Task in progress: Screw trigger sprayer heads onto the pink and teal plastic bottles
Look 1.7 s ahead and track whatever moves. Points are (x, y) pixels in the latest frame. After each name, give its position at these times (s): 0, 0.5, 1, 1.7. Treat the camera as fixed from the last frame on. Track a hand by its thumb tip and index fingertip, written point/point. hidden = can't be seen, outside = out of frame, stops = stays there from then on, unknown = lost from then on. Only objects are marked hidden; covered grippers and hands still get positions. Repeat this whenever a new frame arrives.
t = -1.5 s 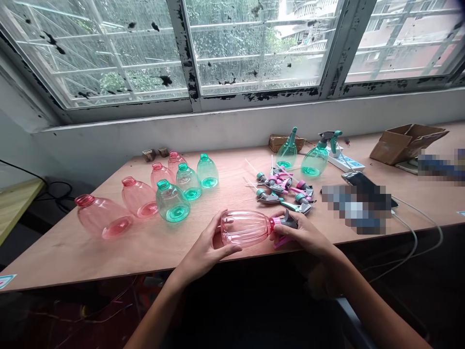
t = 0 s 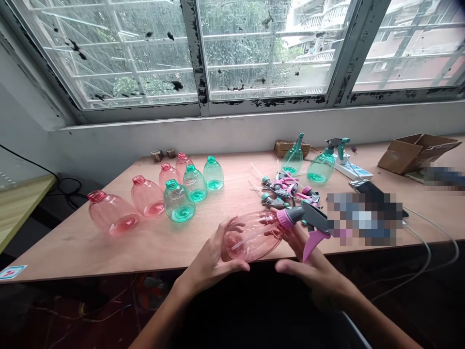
pink bottle with pink and grey sprayer: (260, 235) (322, 154) (316, 161) (311, 167)
left hand: (250, 268)/(239, 215) (245, 248)/(238, 212) (246, 250)/(241, 216) (246, 252)/(243, 218)
right hand: (278, 268)/(272, 228) (347, 141)/(341, 140) unknown

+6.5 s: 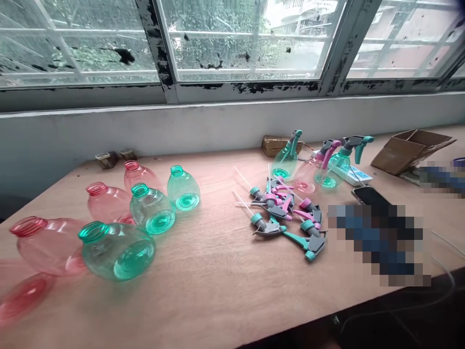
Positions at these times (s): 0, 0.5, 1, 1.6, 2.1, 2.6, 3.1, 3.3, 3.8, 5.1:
teal plastic bottle: (118, 251) (118, 251) (118, 251) (174, 271) (195, 272) (182, 268) (187, 267) (187, 271) (216, 297) (232, 308)
teal and grey trigger sprayer head: (268, 229) (268, 229) (268, 229) (268, 229) (268, 229) (262, 248) (301, 242) (309, 242) (292, 280) (297, 287)

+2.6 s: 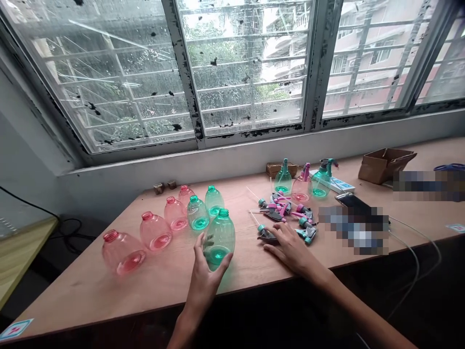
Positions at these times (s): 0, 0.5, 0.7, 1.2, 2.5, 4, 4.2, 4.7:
teal plastic bottle: (219, 239) (222, 239) (222, 241) (240, 253) (250, 259) stops
teal and grey trigger sprayer head: (270, 237) (292, 225) (297, 224) (286, 246) (289, 249) stops
left hand: (227, 251)/(204, 233) (224, 252)/(210, 235) (223, 251)/(209, 234) (235, 271)/(227, 237) (236, 269)/(226, 238) (241, 277)/(225, 237) (246, 289)/(223, 235) (245, 283)/(225, 236)
right hand: (267, 244)/(264, 229) (298, 219)/(290, 214) (302, 217)/(296, 216) (277, 248)/(276, 241) (276, 251)/(274, 243) stops

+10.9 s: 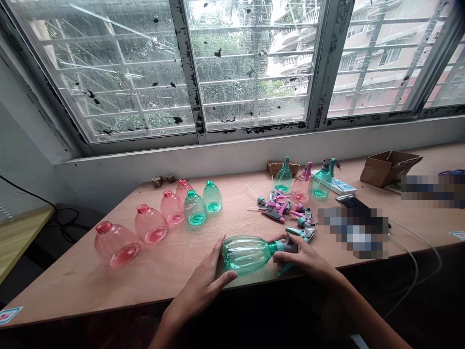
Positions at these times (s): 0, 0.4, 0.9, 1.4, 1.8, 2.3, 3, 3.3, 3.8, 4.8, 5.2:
left hand: (235, 271)/(225, 235) (238, 279)/(225, 236) (238, 280)/(225, 235) (236, 275)/(224, 235) (237, 281)/(226, 235) (237, 278)/(224, 234) (237, 278)/(226, 235) stops

